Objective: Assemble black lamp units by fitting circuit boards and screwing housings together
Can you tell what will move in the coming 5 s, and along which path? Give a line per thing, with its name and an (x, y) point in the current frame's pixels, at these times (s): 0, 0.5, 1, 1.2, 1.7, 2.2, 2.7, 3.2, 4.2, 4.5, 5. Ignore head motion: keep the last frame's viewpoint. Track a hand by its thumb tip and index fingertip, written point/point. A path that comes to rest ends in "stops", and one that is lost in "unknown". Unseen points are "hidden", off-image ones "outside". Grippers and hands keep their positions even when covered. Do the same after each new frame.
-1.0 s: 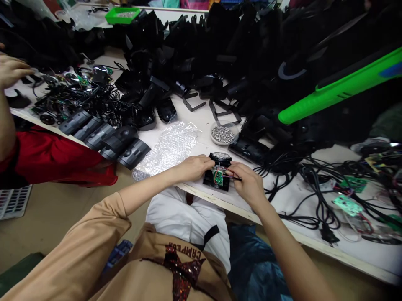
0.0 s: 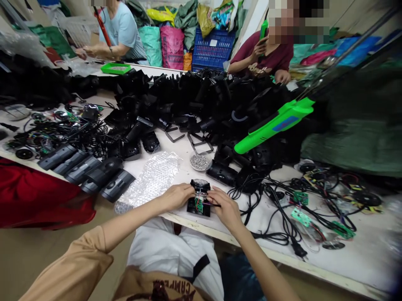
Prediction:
black lamp housing base: (200, 198) (202, 191) (202, 190) (201, 189) (203, 190) stops
metal tweezers: (213, 204) (217, 215) (219, 218) (215, 213) hidden hidden hidden hidden hidden hidden hidden
left hand: (194, 194)/(192, 195) (208, 213)/(206, 200) (204, 203)/(200, 197) (204, 203)/(201, 196) (204, 210)/(201, 196) (204, 216)/(202, 194) (197, 210)/(198, 204) (199, 211)/(202, 206) (199, 211)/(202, 207) stops
right hand: (216, 199)/(207, 194) (212, 213)/(210, 214) (209, 215)/(211, 213) (207, 210)/(209, 206) (214, 209)/(206, 205) (214, 206)/(205, 201) (213, 205)/(208, 205) (210, 205)/(206, 209) stops

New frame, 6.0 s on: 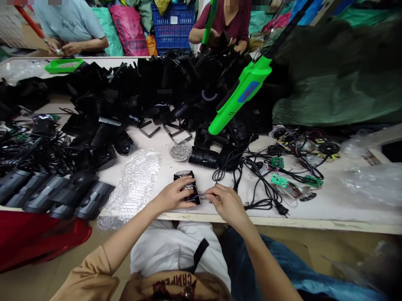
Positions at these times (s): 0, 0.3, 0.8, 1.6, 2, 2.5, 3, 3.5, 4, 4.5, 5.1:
left hand: (195, 207)/(195, 193) (195, 205)/(195, 197) (192, 195)/(195, 192) (188, 192)/(198, 189) (188, 192)/(198, 189) (188, 192)/(198, 189) (187, 192)/(199, 186) (190, 192)/(201, 187) (189, 192)/(199, 189) (189, 190)/(199, 186) (169, 188)/(171, 174)
right hand: (208, 193)/(206, 195) (208, 190)/(206, 192) (196, 195)/(194, 193) (205, 195)/(202, 193) (203, 195)/(199, 194) (205, 195)/(199, 195) (207, 194)/(200, 191) (206, 194)/(199, 192) (209, 196)/(203, 193) (208, 198)/(203, 196) (233, 174)/(228, 173)

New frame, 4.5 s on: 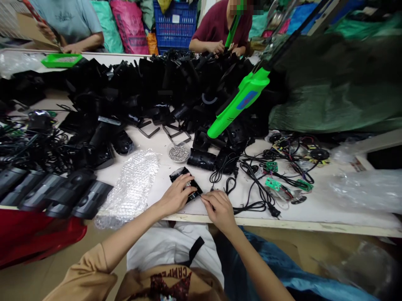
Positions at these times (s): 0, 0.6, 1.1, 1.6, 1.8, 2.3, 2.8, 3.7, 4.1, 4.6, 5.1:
black lamp housing base: (186, 184) (183, 184) (183, 184) (183, 184) (183, 184) (183, 184) (183, 184) (183, 184) (183, 184) (183, 184) (180, 192)
black curved lamp housing cover: hidden hidden hidden (274, 115) (288, 132) (211, 199) (192, 195) (193, 212) (198, 191) (185, 183) (185, 185)
left hand: (187, 191)/(197, 187) (167, 189)/(170, 174) (163, 177)/(163, 168) (162, 176)/(161, 167) (167, 169)/(168, 158) (194, 194)/(199, 188) (185, 208)/(186, 198) (177, 205)/(185, 203) (194, 215)/(200, 215) (171, 189)/(167, 175) (176, 189)/(173, 174)
right hand: (205, 199)/(201, 197) (230, 177)/(225, 175) (251, 130)/(255, 128) (268, 117)/(266, 119) (308, 127)/(290, 131) (236, 177)/(216, 185) (192, 212)/(205, 186) (202, 225)/(200, 197) (193, 210)/(204, 184) (184, 192)/(193, 168) (182, 193)/(191, 172)

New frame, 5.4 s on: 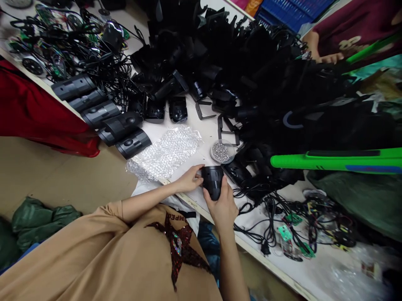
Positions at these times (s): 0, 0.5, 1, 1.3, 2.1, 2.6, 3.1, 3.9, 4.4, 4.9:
black lamp housing base: (203, 183) (205, 189) (204, 191) (207, 193) (204, 186) (207, 189) hidden hidden hidden hidden
black curved lamp housing cover: (212, 181) (214, 187) (213, 190) (215, 194) (210, 180) (213, 184) (212, 187) (208, 182) (209, 182) (210, 188)
left hand: (205, 180)/(206, 165) (212, 182)/(209, 167) (215, 192)/(209, 170) (217, 205)/(214, 174) (205, 162)/(205, 166) (208, 163)/(209, 168) (205, 194)/(223, 180) (204, 190)/(224, 182) (204, 187)/(219, 183) (207, 200)/(218, 181)
right hand: (206, 189)/(226, 176) (207, 198)/(226, 179) (206, 204)/(224, 183) (205, 203)/(223, 182) (208, 201)/(227, 176) (208, 196)/(225, 180) (207, 200)/(226, 178) (222, 192)/(216, 190) (210, 193)/(218, 184) (205, 201)/(219, 185)

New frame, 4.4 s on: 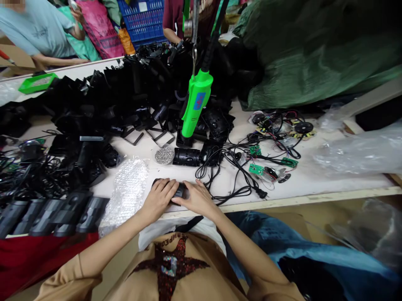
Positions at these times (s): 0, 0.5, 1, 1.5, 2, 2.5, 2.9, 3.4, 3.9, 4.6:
left hand: (172, 197)/(178, 183) (172, 209)/(175, 183) (172, 206)/(177, 188) (162, 178)/(162, 165) (158, 154)/(160, 154) (162, 153)/(162, 152) (149, 168)/(150, 169) (157, 200)/(159, 198) (157, 200)/(161, 196) (158, 197)/(160, 191)
right hand: (173, 200)/(181, 184) (178, 209)/(180, 185) (176, 202)/(182, 191) (178, 177)/(180, 176) (165, 154)/(166, 156) (166, 154)/(166, 157) (166, 167)/(167, 168) (167, 177)/(166, 177) (170, 178)/(168, 175) (172, 178)/(170, 174)

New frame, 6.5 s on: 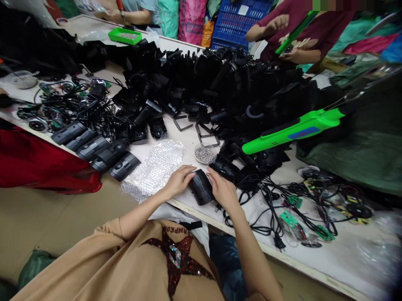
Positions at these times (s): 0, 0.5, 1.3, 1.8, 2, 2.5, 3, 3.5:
left hand: (194, 174)/(198, 168) (198, 162)/(201, 159) (204, 149)/(205, 148) (199, 196)/(203, 194) (200, 201)/(206, 200) (198, 202)/(206, 200) (196, 201)/(205, 200) (200, 198)/(203, 197)
right hand: (212, 177)/(207, 167) (210, 161)/(208, 157) (210, 154)/(211, 155) (220, 189)/(220, 188) stops

